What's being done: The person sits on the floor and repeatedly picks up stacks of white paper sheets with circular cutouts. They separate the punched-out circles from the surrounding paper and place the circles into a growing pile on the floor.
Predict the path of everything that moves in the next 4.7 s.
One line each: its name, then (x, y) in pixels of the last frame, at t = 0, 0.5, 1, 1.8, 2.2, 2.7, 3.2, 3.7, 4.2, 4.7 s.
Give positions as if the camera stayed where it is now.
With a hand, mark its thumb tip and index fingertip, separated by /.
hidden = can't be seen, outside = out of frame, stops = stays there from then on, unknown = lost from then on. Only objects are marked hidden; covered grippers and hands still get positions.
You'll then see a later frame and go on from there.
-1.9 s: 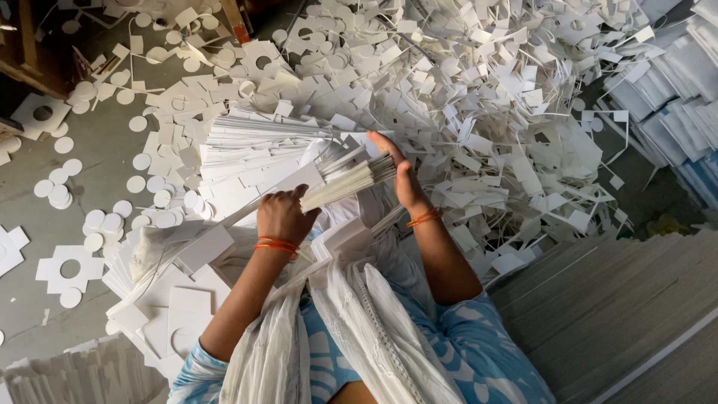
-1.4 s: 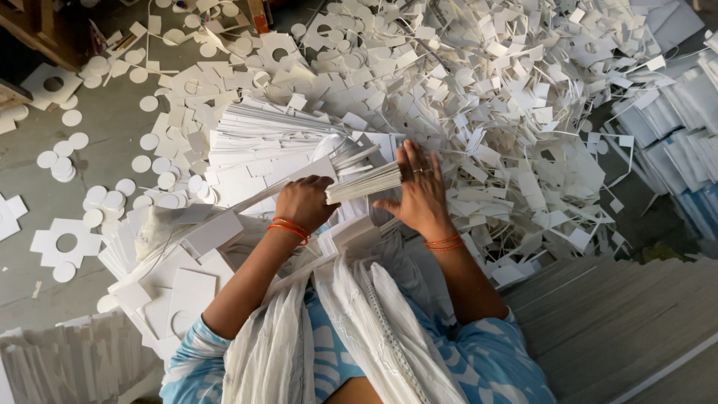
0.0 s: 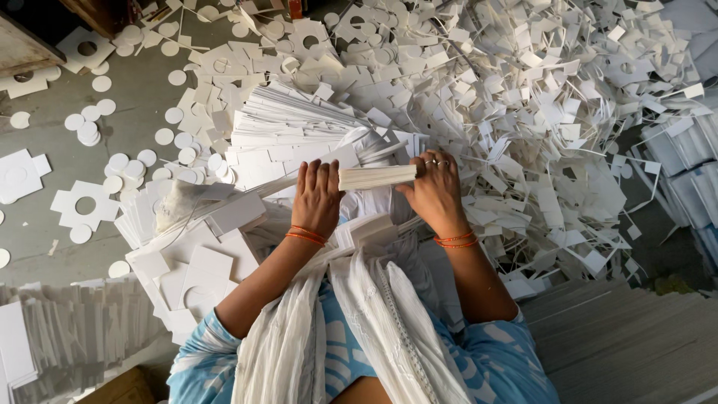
stack of white die-cut paper sheets: (377, 176) (378, 184) (370, 166) (373, 195) (376, 195) (390, 218) (391, 244) (391, 235) (386, 213) (373, 226)
left hand: (343, 193)/(333, 165) (359, 200)/(345, 187) (348, 197)/(340, 186) (357, 204)/(357, 198) (366, 209)/(363, 203) (371, 235)/(371, 223) (364, 256)/(366, 243) (367, 246)/(371, 232) (367, 220)/(353, 201) (346, 249)/(346, 234)
right hand: (398, 187)/(414, 161) (399, 184)/(412, 167) (419, 159)/(412, 125) (389, 174)/(410, 149) (392, 189)/(421, 154) (428, 216)/(415, 200) (429, 259)/(413, 245) (422, 237)/(412, 217) (411, 194)/(411, 183) (408, 200)/(407, 185)

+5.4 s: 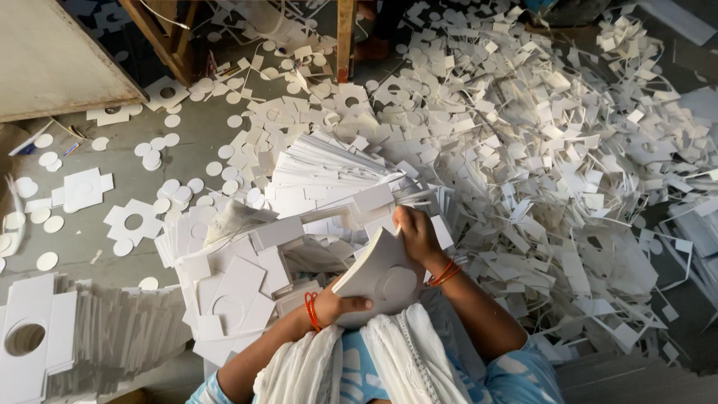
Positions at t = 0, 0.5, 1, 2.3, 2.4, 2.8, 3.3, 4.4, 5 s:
stack of white die-cut paper sheets: (380, 277) (377, 275) (361, 233) (338, 242) (340, 238) (330, 229) (332, 235) (334, 227) (344, 222)
left hand: (372, 307)/(378, 283) (367, 307)/(373, 291) (337, 258)/(336, 243) (330, 293)/(322, 241) (340, 295)/(324, 240) (317, 282)/(311, 235) (339, 280)/(316, 244) (332, 283)/(310, 238) (328, 276)/(320, 227)
right hand: (397, 208)/(398, 227) (390, 211)/(394, 230) (403, 213)/(409, 193) (347, 242)/(362, 200) (341, 236)/(358, 200) (336, 236)/(361, 181) (321, 227)/(356, 187) (337, 232)/(374, 175) (346, 219)/(363, 184)

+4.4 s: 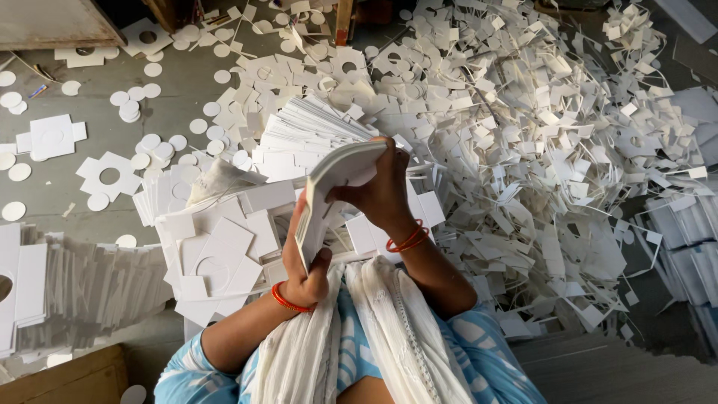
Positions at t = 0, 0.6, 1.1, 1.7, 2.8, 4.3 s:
stack of white die-cut paper sheets: (328, 193) (338, 189) (343, 198) (297, 205) (322, 221) (323, 209)
left hand: (323, 250)/(303, 203) (319, 243)/(314, 192) (320, 240)/(313, 197) (253, 226)/(253, 195) (279, 231)/(284, 202) (298, 256)/(289, 211)
right hand: (330, 199)/(373, 142) (340, 186)/(361, 152) (356, 192)/(368, 149) (399, 202)/(391, 189) (382, 395)/(382, 364) (314, 244)/(334, 195)

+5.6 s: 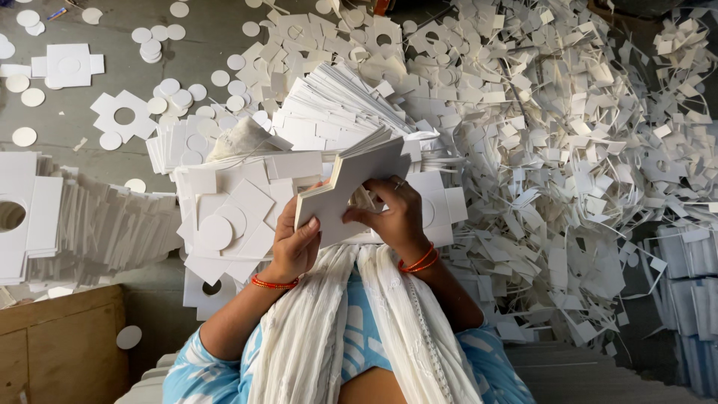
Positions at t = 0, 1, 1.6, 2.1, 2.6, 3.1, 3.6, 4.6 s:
stack of white die-cut paper sheets: (351, 193) (363, 156) (366, 164) (363, 162) (363, 168) (373, 159) (373, 158) (349, 177)
left hand: (314, 221)/(316, 187) (347, 188)/(348, 154) (335, 173)/(333, 142) (333, 174)/(333, 143) (337, 185)/(341, 151) (336, 179)/(342, 149) (351, 200)/(352, 167) (331, 202)/(331, 167)
right hand: (345, 214)/(365, 185) (375, 167)/(376, 153) (376, 170)/(398, 153) (364, 182)/(374, 166) (373, 174)/(384, 157) (389, 161)/(387, 154) (376, 169)/(382, 171) (361, 176)/(359, 168)

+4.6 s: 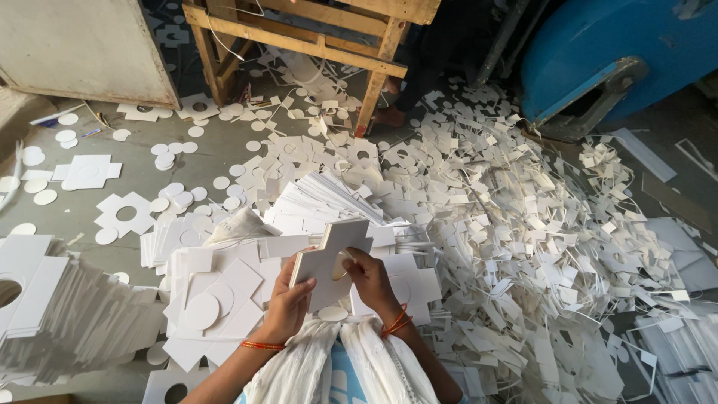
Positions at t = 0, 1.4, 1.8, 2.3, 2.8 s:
stack of white die-cut paper sheets: (332, 264) (330, 278) (330, 272) (327, 274) (334, 280)
left hand: (315, 286)/(316, 254) (292, 296)/(303, 274) (290, 289)/(294, 270) (317, 318)/(303, 279) (303, 298)/(298, 278)
right hand: (343, 264)/(341, 257) (348, 277)/(368, 258) (350, 273)/(366, 248) (331, 278)/(334, 272) (338, 275)/(346, 280)

